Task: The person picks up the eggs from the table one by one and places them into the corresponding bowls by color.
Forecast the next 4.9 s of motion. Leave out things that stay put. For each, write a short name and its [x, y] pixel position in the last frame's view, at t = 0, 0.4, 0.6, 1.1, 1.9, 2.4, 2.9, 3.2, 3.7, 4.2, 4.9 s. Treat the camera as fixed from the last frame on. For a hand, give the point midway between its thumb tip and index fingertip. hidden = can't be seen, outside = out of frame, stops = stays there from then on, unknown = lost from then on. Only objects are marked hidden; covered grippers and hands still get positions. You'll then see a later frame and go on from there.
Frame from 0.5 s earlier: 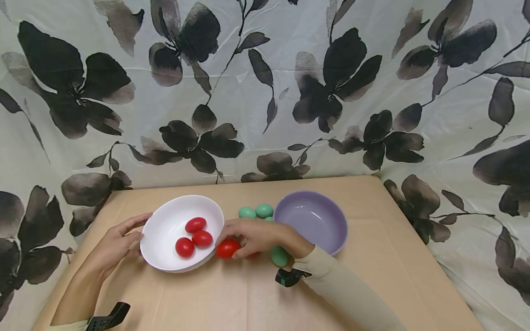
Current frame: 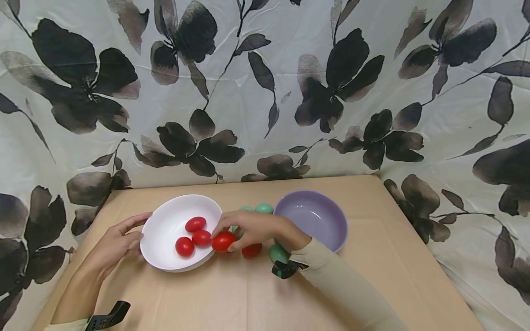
red egg: [224, 242] [218, 236] [215, 235] [210, 241] [203, 233] [194, 217] [189, 219] [184, 221] [183, 218] [182, 224] [186, 222]
left hand: [144, 224] [144, 224] [145, 224] [143, 233] [141, 228] [143, 210] [143, 211] [143, 211] [141, 210] [141, 211] [144, 207]
right hand: [218, 246] [210, 241] [208, 238] [204, 247] [196, 239] [186, 221] [182, 223] [178, 224] [175, 222] [176, 230] [180, 227]

